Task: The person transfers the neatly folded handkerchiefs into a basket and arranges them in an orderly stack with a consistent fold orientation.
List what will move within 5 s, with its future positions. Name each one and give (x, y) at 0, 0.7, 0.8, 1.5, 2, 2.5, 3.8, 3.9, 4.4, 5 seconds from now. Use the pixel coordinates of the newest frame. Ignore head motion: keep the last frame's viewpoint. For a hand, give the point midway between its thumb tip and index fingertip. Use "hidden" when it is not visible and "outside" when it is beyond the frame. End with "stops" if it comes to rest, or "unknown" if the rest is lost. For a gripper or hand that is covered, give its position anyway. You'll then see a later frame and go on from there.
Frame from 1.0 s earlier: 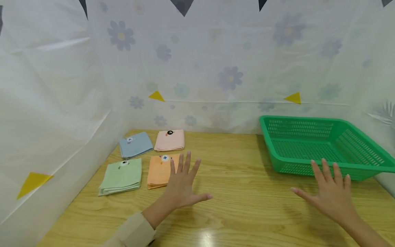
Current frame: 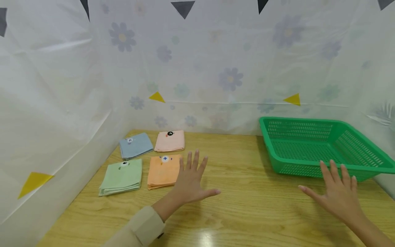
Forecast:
left hand: (215, 172) (222, 167) (223, 167) unknown
right hand: (313, 174) (321, 173) (322, 173) unknown

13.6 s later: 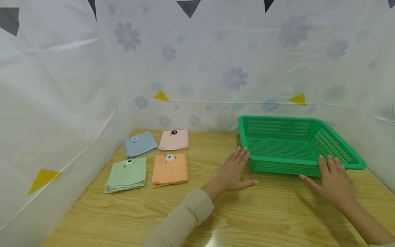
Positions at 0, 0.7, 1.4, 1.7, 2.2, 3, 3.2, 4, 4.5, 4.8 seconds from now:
green plastic basket: (293, 145) (291, 145) (290, 145) (290, 146) (288, 146) hidden hidden (281, 145) stops

